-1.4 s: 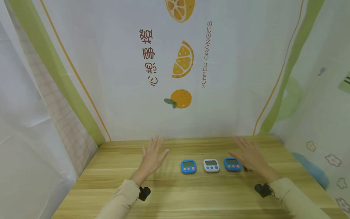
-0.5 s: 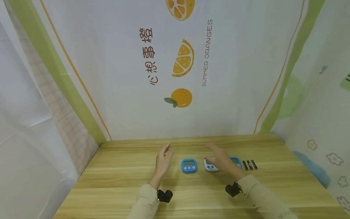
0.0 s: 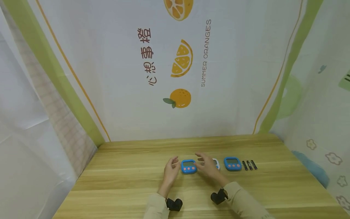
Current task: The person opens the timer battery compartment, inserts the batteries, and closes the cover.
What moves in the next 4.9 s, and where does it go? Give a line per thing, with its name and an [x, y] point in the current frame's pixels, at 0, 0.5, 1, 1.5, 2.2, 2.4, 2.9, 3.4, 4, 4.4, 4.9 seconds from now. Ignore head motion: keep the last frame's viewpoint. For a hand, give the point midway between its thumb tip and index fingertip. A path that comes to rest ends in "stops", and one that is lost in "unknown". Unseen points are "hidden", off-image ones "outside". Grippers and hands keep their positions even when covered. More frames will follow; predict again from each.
blue digital timer: [189, 167] [188, 166] [188, 167] [187, 169] [186, 161] [187, 157] [187, 151] [188, 148] [188, 149] [186, 150] [187, 159]
blue battery cover: hidden hidden hidden hidden hidden hidden hidden [188, 143] [187, 143] [188, 144] [193, 160]
left hand: [176, 160] [180, 165] [180, 168] [180, 169] [178, 161] [178, 157] [177, 151] [178, 150] [177, 152] [175, 149] [181, 152]
right hand: [192, 159] [188, 162] [189, 166] [189, 168] [189, 161] [189, 156] [192, 151] [192, 148] [192, 148] [192, 147] [187, 154]

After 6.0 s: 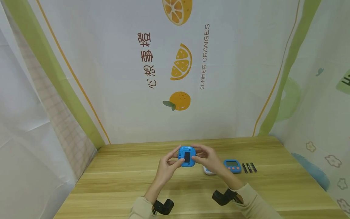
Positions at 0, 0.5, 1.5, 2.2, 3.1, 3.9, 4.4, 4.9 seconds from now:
blue digital timer: [187, 156] [187, 157] [185, 158] [185, 162] [180, 162] stops
blue battery cover: [194, 155] [193, 156] [192, 157] [193, 161] [195, 162] [189, 183] stops
left hand: [179, 153] [179, 154] [177, 155] [177, 158] [172, 158] stops
right hand: [189, 152] [188, 152] [187, 153] [190, 159] [192, 159] [186, 180] stops

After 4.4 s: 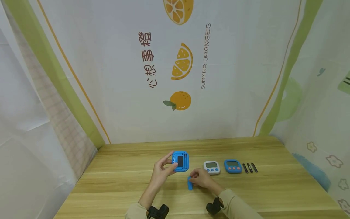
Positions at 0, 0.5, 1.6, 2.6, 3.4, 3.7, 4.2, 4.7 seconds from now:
black AAA battery: [254, 167] [254, 167] [254, 167] [254, 167] [256, 164] [255, 160] [239, 151] [215, 156]
right hand: [187, 180] [187, 179] [241, 152] [254, 167] [256, 167] [255, 163] [238, 153] [214, 157]

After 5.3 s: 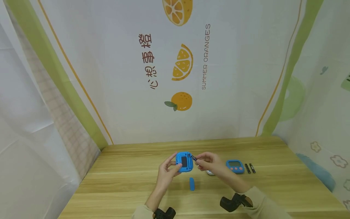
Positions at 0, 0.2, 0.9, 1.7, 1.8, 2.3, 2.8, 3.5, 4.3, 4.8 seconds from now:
black AAA battery: [194, 158] [191, 159] [189, 160] [190, 161] [190, 161] [193, 164] [194, 164] [194, 164] [188, 163] [187, 163]
right hand: [194, 161] [191, 162] [186, 164] [188, 166] [188, 167] [189, 163] [190, 164] [189, 164] [191, 168] [189, 179]

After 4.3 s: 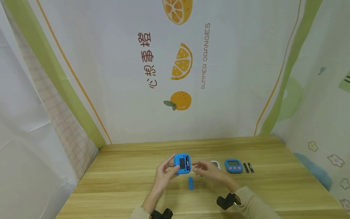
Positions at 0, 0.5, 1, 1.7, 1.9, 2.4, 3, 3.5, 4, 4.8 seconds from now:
blue battery cover: [191, 183] [191, 183] [190, 183] [192, 184] [194, 185] [195, 179] [196, 168] [191, 167] stops
right hand: [190, 167] [188, 179] [186, 184] [188, 184] [189, 183] [190, 175] [191, 163] [187, 162] [186, 163] [187, 167]

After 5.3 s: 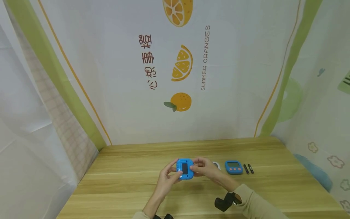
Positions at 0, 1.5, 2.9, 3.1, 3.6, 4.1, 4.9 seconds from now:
blue digital timer: [185, 168] [184, 161] [181, 164] [179, 166] [179, 170] stops
blue battery cover: [191, 168] [185, 157] hidden hidden hidden hidden hidden
left hand: [177, 165] [173, 165] [172, 165] [171, 167] [171, 172] [171, 172] [184, 158]
right hand: [187, 166] [188, 161] [183, 164] [182, 167] [181, 171] [182, 171] [206, 157]

